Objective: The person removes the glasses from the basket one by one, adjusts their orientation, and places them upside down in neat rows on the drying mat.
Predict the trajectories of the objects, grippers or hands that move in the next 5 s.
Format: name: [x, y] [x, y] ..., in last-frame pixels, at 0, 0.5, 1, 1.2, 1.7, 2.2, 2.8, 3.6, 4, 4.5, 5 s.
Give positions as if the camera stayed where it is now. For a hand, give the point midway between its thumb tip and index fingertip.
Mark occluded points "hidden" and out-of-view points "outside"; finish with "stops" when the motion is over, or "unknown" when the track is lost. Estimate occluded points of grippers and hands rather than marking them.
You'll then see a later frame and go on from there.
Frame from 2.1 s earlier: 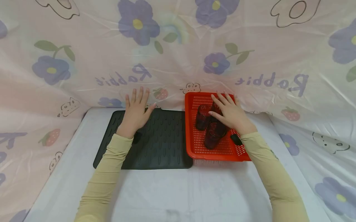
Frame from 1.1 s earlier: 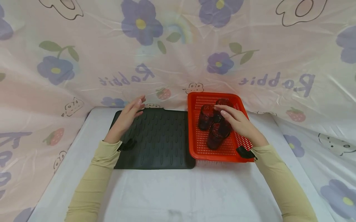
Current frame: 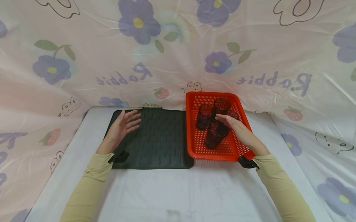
dark translucent drinking glass: [215, 134] [215, 134] [215, 134] [215, 135] [215, 135] [215, 136] [214, 137] [214, 130] [211, 122] [188, 115] [174, 110]
left hand: [131, 110] [128, 116] [128, 116] [129, 116] [130, 116] [127, 115] [131, 114] [141, 117] [141, 117] [145, 118] [148, 119]
right hand: [224, 117] [224, 116] [220, 128] [220, 131] [218, 132] [217, 132] [216, 134] [219, 126] [216, 118] [194, 109] [181, 103]

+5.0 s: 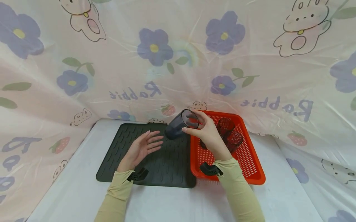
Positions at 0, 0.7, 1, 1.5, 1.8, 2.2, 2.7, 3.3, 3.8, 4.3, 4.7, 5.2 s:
dark translucent drinking glass: [181, 125] [168, 126] [168, 127] [166, 128] [161, 129] [149, 129] [139, 131] [133, 132] [130, 133] [126, 133] [121, 133] [118, 135]
left hand: [155, 132] [156, 130] [156, 129] [154, 129] [150, 129] [139, 129] [130, 130] [124, 129] [121, 129] [118, 128] [115, 127] [114, 130]
right hand: [188, 118] [178, 121] [177, 122] [175, 123] [175, 125] [185, 122] [203, 124] [228, 128] [243, 128] [246, 126] [246, 126] [244, 128]

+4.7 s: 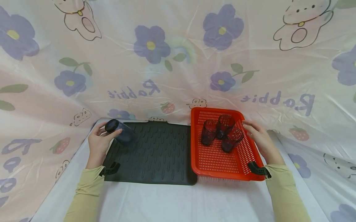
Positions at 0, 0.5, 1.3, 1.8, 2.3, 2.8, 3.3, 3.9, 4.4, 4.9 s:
right hand: [246, 122] [244, 125] [242, 125] [241, 125] [239, 125] [237, 126] [234, 133] [234, 135] [233, 138] [232, 139]

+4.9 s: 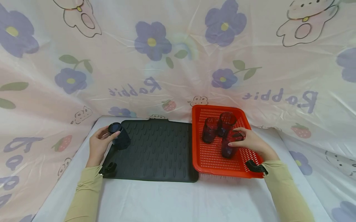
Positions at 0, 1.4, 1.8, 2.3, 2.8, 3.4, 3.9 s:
dark translucent drinking glass: [232, 144] [218, 133] [208, 130] [197, 127] [190, 127] [183, 126] [177, 125]
left hand: [114, 129] [113, 130] [111, 128] [110, 127] [110, 128] [108, 125] [140, 126]
right hand: [233, 137] [227, 123] [219, 120] [210, 118] [202, 118] [195, 116] [190, 115]

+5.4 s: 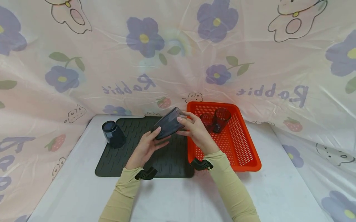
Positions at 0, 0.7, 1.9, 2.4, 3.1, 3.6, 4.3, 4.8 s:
dark translucent drinking glass: [167, 124] [164, 125] [154, 130] [150, 131] [145, 133] [141, 134] [136, 136] [137, 137]
left hand: [163, 129] [157, 126] [146, 129] [141, 129] [136, 129] [132, 130] [130, 132] [133, 132]
right hand: [180, 114] [178, 118] [197, 115] [214, 108] [229, 108] [235, 108] [239, 106] [236, 105]

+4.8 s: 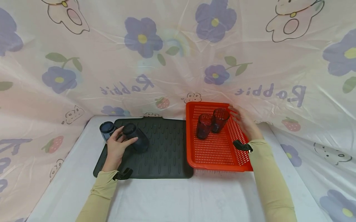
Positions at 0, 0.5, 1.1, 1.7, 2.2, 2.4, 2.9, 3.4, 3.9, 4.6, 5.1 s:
dark translucent drinking glass: [220, 120] [220, 120] [220, 120] [220, 120] [220, 120] [220, 120] [220, 120] [220, 121] [220, 122] [222, 130] [220, 136]
right hand: [235, 105] [232, 104] [229, 104] [229, 106] [228, 111] [227, 112] [224, 114] [223, 115] [223, 117] [225, 124] [224, 129]

